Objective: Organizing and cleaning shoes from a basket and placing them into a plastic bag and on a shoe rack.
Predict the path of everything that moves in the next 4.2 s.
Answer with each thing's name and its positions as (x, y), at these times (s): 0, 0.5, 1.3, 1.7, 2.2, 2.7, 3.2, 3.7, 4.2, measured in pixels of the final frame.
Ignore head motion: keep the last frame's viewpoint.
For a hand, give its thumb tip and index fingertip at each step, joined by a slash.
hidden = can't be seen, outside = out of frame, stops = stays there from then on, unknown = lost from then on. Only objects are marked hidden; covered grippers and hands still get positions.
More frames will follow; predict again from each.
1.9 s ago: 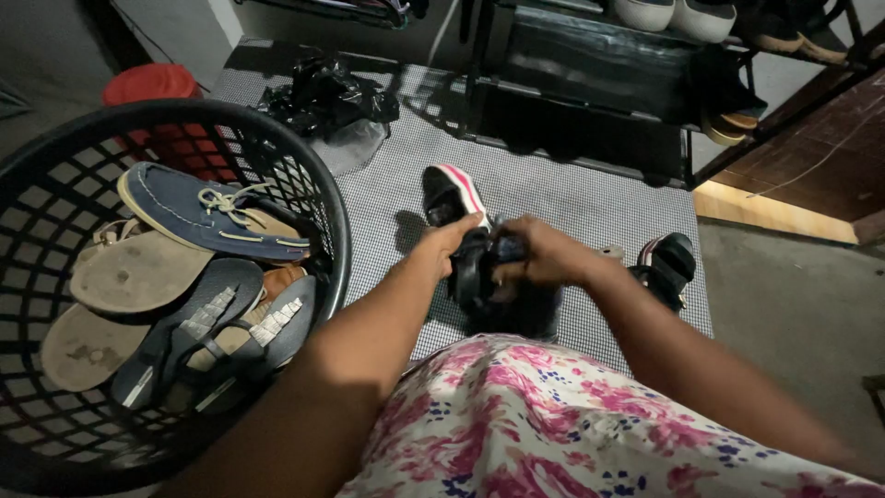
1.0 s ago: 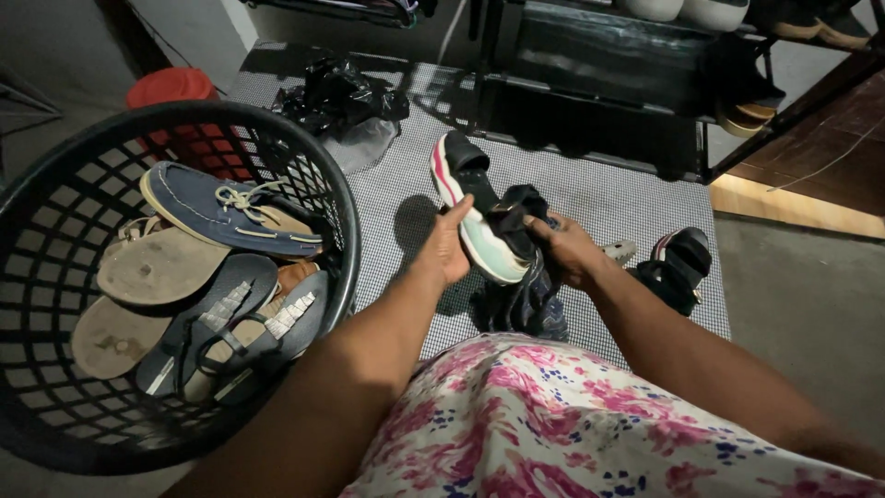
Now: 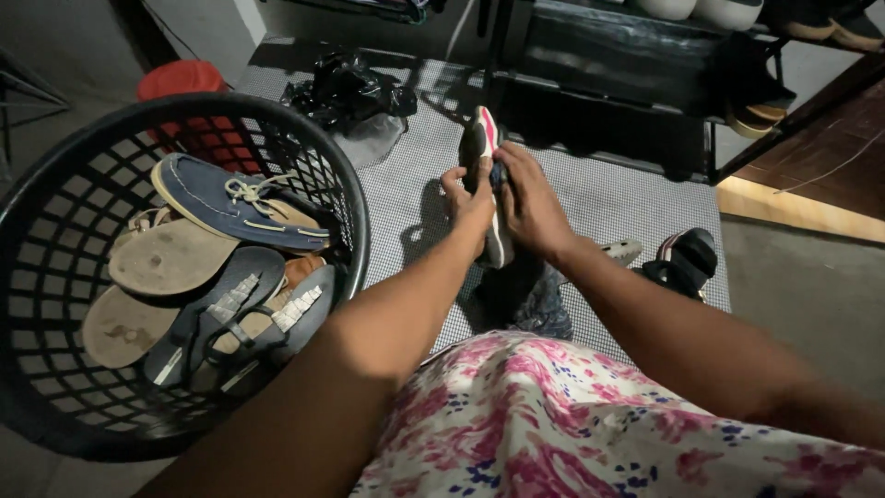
black sandal with pink-striped white sole: (484, 180) (489, 202) (495, 231) (487, 225) (493, 193) (496, 175) (517, 192) (460, 194) (465, 182)
dark blue patterned cloth: (532, 288) (530, 293) (541, 293) (531, 279) (523, 262) (526, 253) (536, 250) (527, 246) (532, 228)
left hand: (487, 161)/(466, 171) (484, 187)/(468, 191) (496, 200)/(476, 204) (492, 169)/(462, 183) (502, 164)/(471, 152) (510, 151)/(485, 128) (528, 153)/(499, 141) (424, 145)/(445, 146) (417, 127)/(449, 117)
right hand: (502, 187)/(497, 148) (508, 219)/(492, 180) (509, 189)/(505, 162) (500, 188)/(499, 167) (515, 147)/(517, 132) (517, 116)/(517, 100) (560, 108)/(556, 102) (561, 158)/(535, 177) (546, 126)/(532, 131)

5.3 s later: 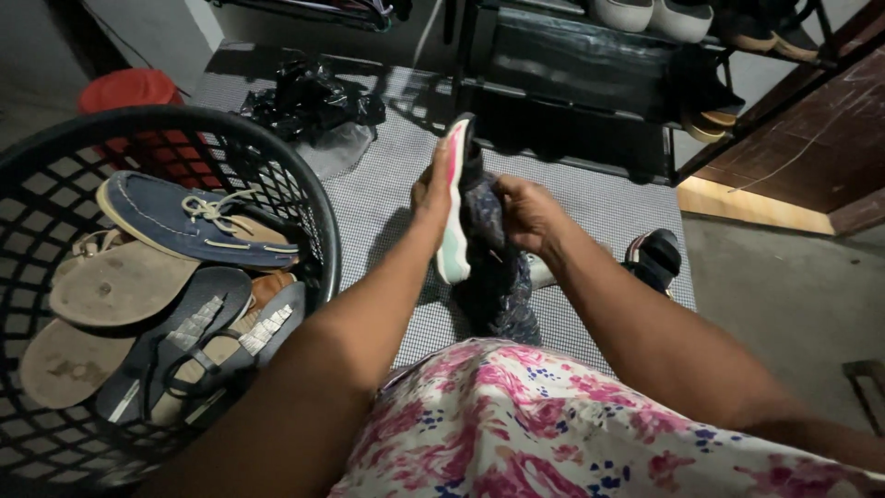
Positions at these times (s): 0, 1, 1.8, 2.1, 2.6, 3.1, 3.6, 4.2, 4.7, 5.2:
black sandal with pink-striped white sole: (460, 198) (447, 209) (452, 181) (452, 187) (437, 190) (449, 192) (453, 172) (447, 152) (451, 153) (455, 156)
dark blue patterned cloth: (501, 263) (505, 276) (497, 289) (505, 260) (496, 281) (495, 286) (497, 283) (496, 285) (494, 278) (504, 271)
left hand: (440, 140)/(457, 159) (406, 146)/(438, 163) (459, 163)/(451, 171) (436, 155)/(439, 182) (410, 162)/(452, 184) (432, 160)/(441, 188) (449, 145)/(437, 176) (439, 128)/(436, 161) (439, 130)/(429, 166) (428, 136)/(438, 146)
right hand: (485, 177)/(472, 180) (489, 213)/(485, 205) (467, 236)/(473, 201) (519, 161)/(508, 164) (504, 208)/(502, 189) (495, 213)/(496, 193) (487, 223)/(492, 176) (505, 196)/(521, 141) (512, 201)/(523, 155) (545, 193)/(547, 170)

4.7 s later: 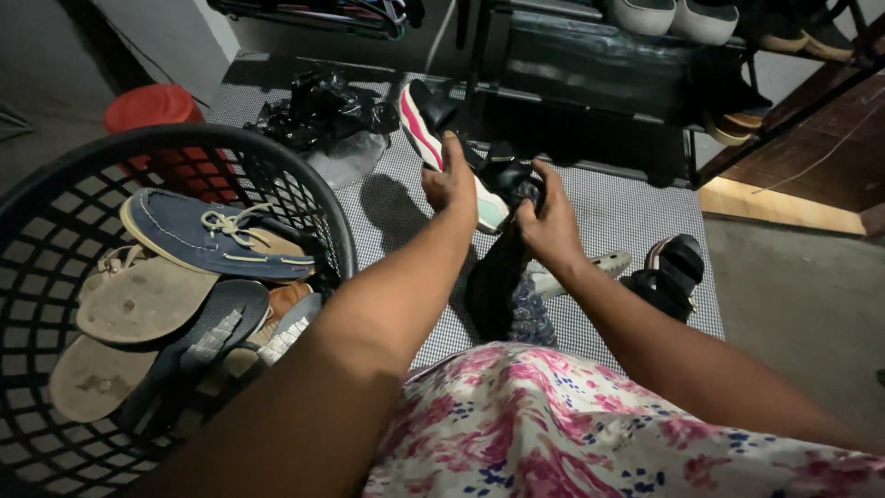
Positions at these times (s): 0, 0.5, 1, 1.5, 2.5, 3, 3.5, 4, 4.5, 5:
black sandal with pink-striped white sole: (462, 155) (466, 158) (460, 176) (479, 193) (505, 198) (522, 198) (507, 195) (503, 155) (507, 227) (513, 237)
dark blue patterned cloth: (509, 281) (518, 273) (522, 248) (520, 280) (525, 294) (524, 301) (525, 264) (523, 268) (530, 304) (534, 309)
left hand: (449, 132)/(440, 168) (438, 138)/(448, 148) (411, 142)/(470, 149) (448, 155)/(502, 156) (484, 157)/(518, 172) (518, 183)/(514, 182) (510, 184)/(499, 162) (510, 151)/(489, 140) (512, 203)/(501, 197) (512, 217)/(507, 205)
right hand: (526, 202)/(536, 155) (559, 193)/(560, 170) (565, 160)/(547, 162) (541, 151)/(528, 125) (560, 167)/(551, 143) (574, 160)/(563, 138) (555, 137)/(539, 116) (541, 114)/(533, 90) (569, 158)/(557, 137) (571, 161)/(558, 140)

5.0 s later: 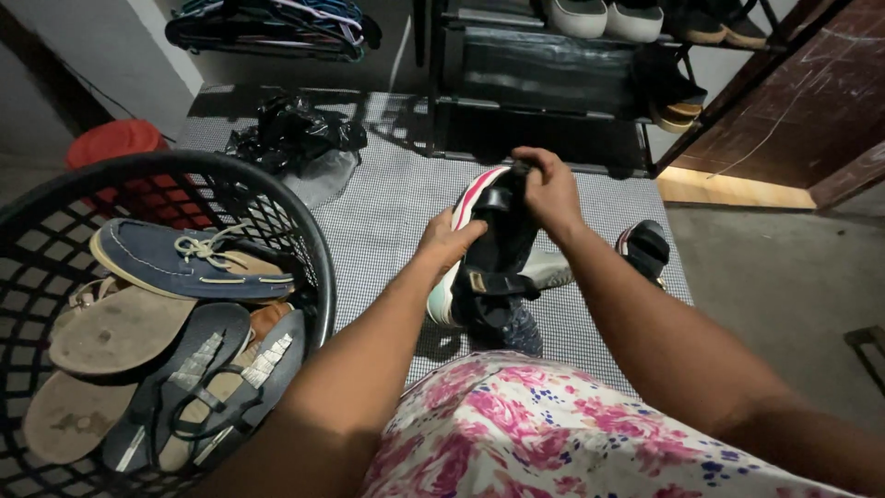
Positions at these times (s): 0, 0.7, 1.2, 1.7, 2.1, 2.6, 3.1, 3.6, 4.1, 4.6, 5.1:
black sandal with pink-striped white sole: (484, 246) (456, 225) (502, 225) (599, 230) (623, 240) (608, 240) (619, 246) (615, 259) (612, 248) (611, 268) (622, 257)
black sandal with pink-striped white sole: (644, 253) (644, 253) (644, 253) (644, 253) (644, 253) (631, 267) (646, 263) (688, 265) (633, 299) (626, 311) (657, 299)
dark blue patterned cloth: (512, 315) (508, 300) (508, 322) (463, 270) stops
left hand: (481, 227)/(476, 216) (453, 200)/(445, 201) (485, 181)/(492, 207) (577, 183)/(577, 222) (650, 287)/(628, 232) (606, 254)/(616, 240) (629, 261)/(617, 233) (633, 282)/(630, 243) (621, 300)/(610, 281) (628, 298)/(607, 282) (674, 283)/(644, 264)
right hand: (532, 169)/(518, 150) (537, 197)/(524, 184) (552, 251)/(550, 242) (611, 228)/(609, 237) (621, 249)/(614, 247) (632, 273)/(639, 267) (649, 273)/(666, 265) (687, 277)/(717, 279) (630, 311)/(643, 291) (592, 332)/(601, 311) (654, 307)/(667, 291)

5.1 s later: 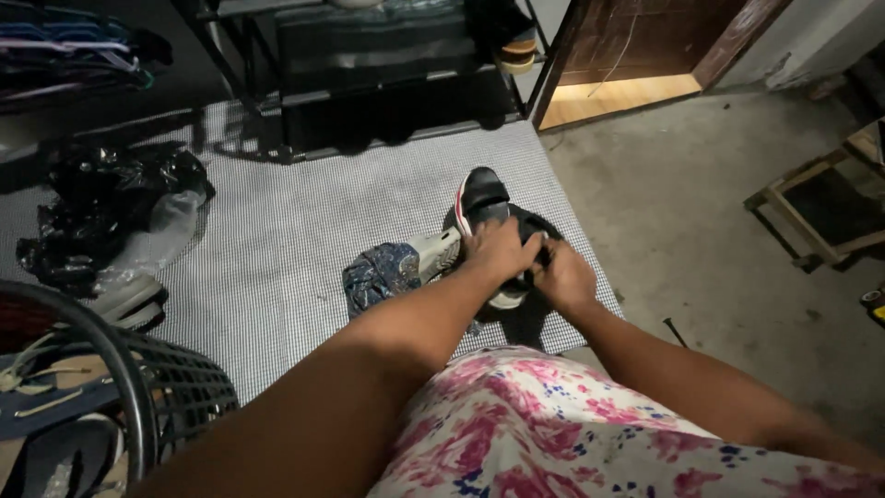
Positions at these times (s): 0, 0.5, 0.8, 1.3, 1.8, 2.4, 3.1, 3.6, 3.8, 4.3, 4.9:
black sandal with pink-striped white sole: (489, 228) (469, 176) (485, 85) (520, 73) (530, 98) (526, 92) (488, 99) (447, 105) (454, 76) outside outside
black sandal with pink-striped white sole: (534, 256) (517, 191) (557, 104) (615, 51) (664, 47) (611, 51) (581, 36) (528, 45) (547, 8) outside outside
left hand: (540, 241)/(513, 227) (508, 125)/(496, 146) (504, 56)/(471, 63) (499, 99)/(540, 78) (512, 110)/(526, 94) (509, 96)/(535, 94) (461, 103)/(493, 99) (424, 124)/(435, 119) (439, 115)/(439, 100) (478, 60)/(464, 48) outside
right hand: (531, 268)/(539, 247) (524, 209)/(531, 184) (570, 131)/(586, 101) (623, 80)/(639, 46) (668, 68)/(663, 68) (636, 77)/(614, 86) (627, 75)/(603, 62) (581, 94)/(550, 71) (601, 63)/(566, 56) outside outside

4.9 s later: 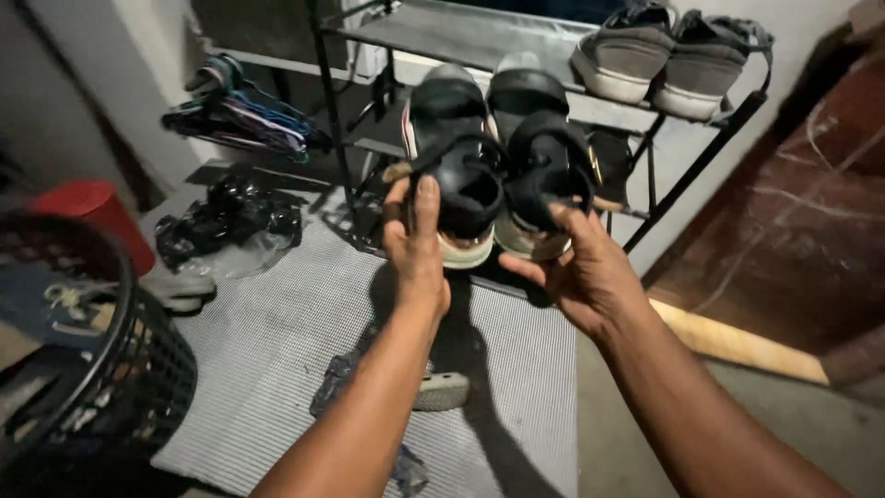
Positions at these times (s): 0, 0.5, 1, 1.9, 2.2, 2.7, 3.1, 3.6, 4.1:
black sandal with pink-striped white sole: (452, 163) (435, 108) (451, 84) (463, 65) (463, 31) (465, 35) (456, 26) (464, 32) (467, 32)
black sandal with pink-striped white sole: (536, 155) (508, 104) (511, 89) (517, 76) (530, 42) (533, 48) (522, 42) (530, 46) (523, 50)
left hand: (428, 184)/(422, 171) (399, 120)/(409, 116) (406, 73)/(421, 89) (426, 41)/(454, 63) (446, 57)/(440, 44) (453, 62)/(437, 49) (448, 56)/(440, 45) (466, 60)/(454, 54) (470, 62)/(463, 56)
right hand: (557, 210)/(551, 197) (523, 154)/(521, 149) (519, 120)/(511, 119) (536, 69)/(519, 77) (546, 61)/(529, 69) (545, 78)/(535, 87) (536, 81)/(537, 82) (541, 80)/(552, 74) (529, 77)/(549, 85)

